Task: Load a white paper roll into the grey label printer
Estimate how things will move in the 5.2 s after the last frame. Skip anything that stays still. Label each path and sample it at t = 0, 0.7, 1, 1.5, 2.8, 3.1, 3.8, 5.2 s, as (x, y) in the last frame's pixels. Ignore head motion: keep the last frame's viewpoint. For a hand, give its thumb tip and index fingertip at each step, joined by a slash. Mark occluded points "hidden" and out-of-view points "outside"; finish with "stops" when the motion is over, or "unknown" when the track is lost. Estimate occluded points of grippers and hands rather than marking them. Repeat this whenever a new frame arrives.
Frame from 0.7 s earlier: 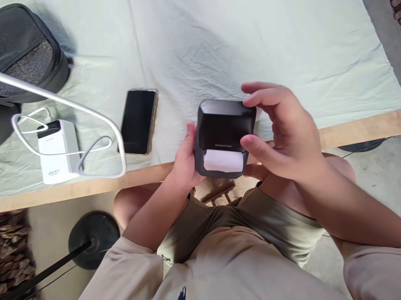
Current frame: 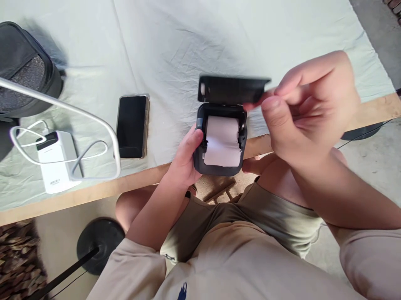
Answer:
grey label printer: (222, 133) (230, 132) (214, 121) (206, 122) (217, 127) (211, 126) (214, 135) (219, 134)
white paper roll with narrow core: hidden hidden (245, 102) (245, 102) (219, 121) (208, 137) (216, 155) hidden
white paper roll with wide black core: (222, 136) (229, 139) (319, 74) (284, 91) (284, 95) stops
left hand: (203, 121)/(217, 126) (212, 126)/(218, 126) (192, 114)/(210, 118) (182, 117)/(204, 118) (199, 122)/(208, 120) (205, 129)/(207, 122) (210, 147)/(204, 124) unknown
right hand: (257, 102)/(270, 110) (234, 137)/(228, 126) (285, 90)/(272, 76) (271, 104)/(283, 75) (230, 123)/(212, 118) (219, 151)/(213, 148) (229, 119)/(223, 96) (247, 113)/(258, 103)

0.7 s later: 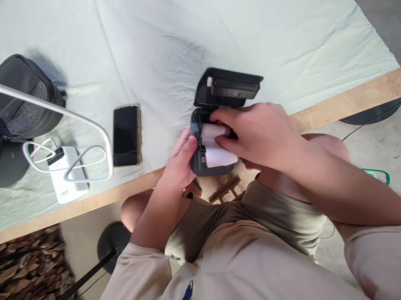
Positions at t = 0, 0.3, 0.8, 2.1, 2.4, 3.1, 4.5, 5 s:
grey label printer: (216, 133) (199, 124) (192, 125) (202, 129) (194, 130) (197, 139) (198, 138) (198, 132)
white paper roll with narrow core: hidden (228, 101) (228, 101) (198, 125) (188, 142) (199, 159) hidden (216, 140)
white paper roll with wide black core: (216, 140) (285, 67) (269, 85) (263, 90) stops
left hand: (196, 129)/(204, 128) (176, 120)/(195, 121) (167, 124)/(188, 122) (185, 126)/(191, 124) (185, 134)/(191, 126) (192, 151)/(189, 128) unknown
right hand: (223, 137)/(215, 126) (259, 86)/(247, 73) (260, 99)/(268, 67) (211, 125)/(194, 121) (200, 154)/(197, 152) (205, 122)/(203, 99) (215, 117)/(229, 104) (217, 143)/(211, 127)

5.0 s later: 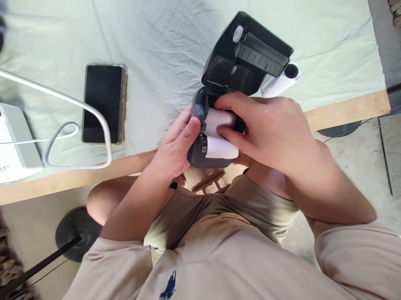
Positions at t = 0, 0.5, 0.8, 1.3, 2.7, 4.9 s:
grey label printer: (203, 113) (201, 109) (191, 106) (192, 103) (204, 114) (207, 116)
white paper roll with narrow core: (219, 127) (306, 70) (257, 102) (244, 96) stops
white paper roll with wide black core: (282, 80) (282, 80) (282, 80) (282, 80) (215, 129) (210, 140)
right hand: (219, 131)/(214, 111) (310, 70)/(269, 60) (232, 116)/(240, 90) (271, 72)/(300, 36) (247, 93)/(269, 8) unknown

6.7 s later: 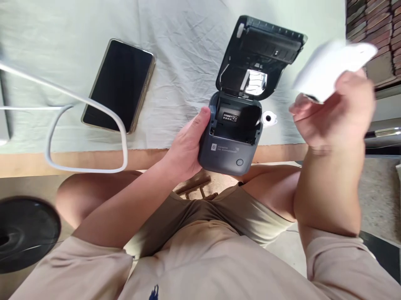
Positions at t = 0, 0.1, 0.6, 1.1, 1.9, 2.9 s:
grey label printer: (233, 118) (232, 117) (232, 116) (231, 116) (238, 123) (239, 133)
white paper roll with narrow core: (269, 119) (269, 119) (269, 119) (292, 103) (254, 117) (236, 155)
white paper roll with wide black core: (312, 85) (323, 79) (289, 102) (289, 102) (289, 102) hidden
left hand: (213, 105)/(232, 115) (213, 104)/(231, 115) (201, 99)/(229, 109) (200, 101)/(226, 109) (228, 116)/(229, 113) (241, 150)/(227, 121)

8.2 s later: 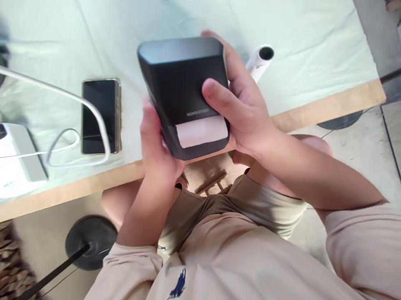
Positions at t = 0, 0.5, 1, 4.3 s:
grey label printer: (187, 97) (187, 116) (182, 109) (171, 106)
white paper roll with narrow core: (201, 132) (182, 142) (172, 119) hidden
white paper roll with wide black core: (260, 62) (260, 62) hidden (183, 121)
left hand: (112, 93)/(153, 54) (150, 101)/(182, 99) (146, 94)/(183, 98) (156, 112)/(170, 106)
right hand: (192, 86)/(196, 36) (188, 129)/(171, 56) (184, 88)/(202, 41) (179, 137)/(177, 131)

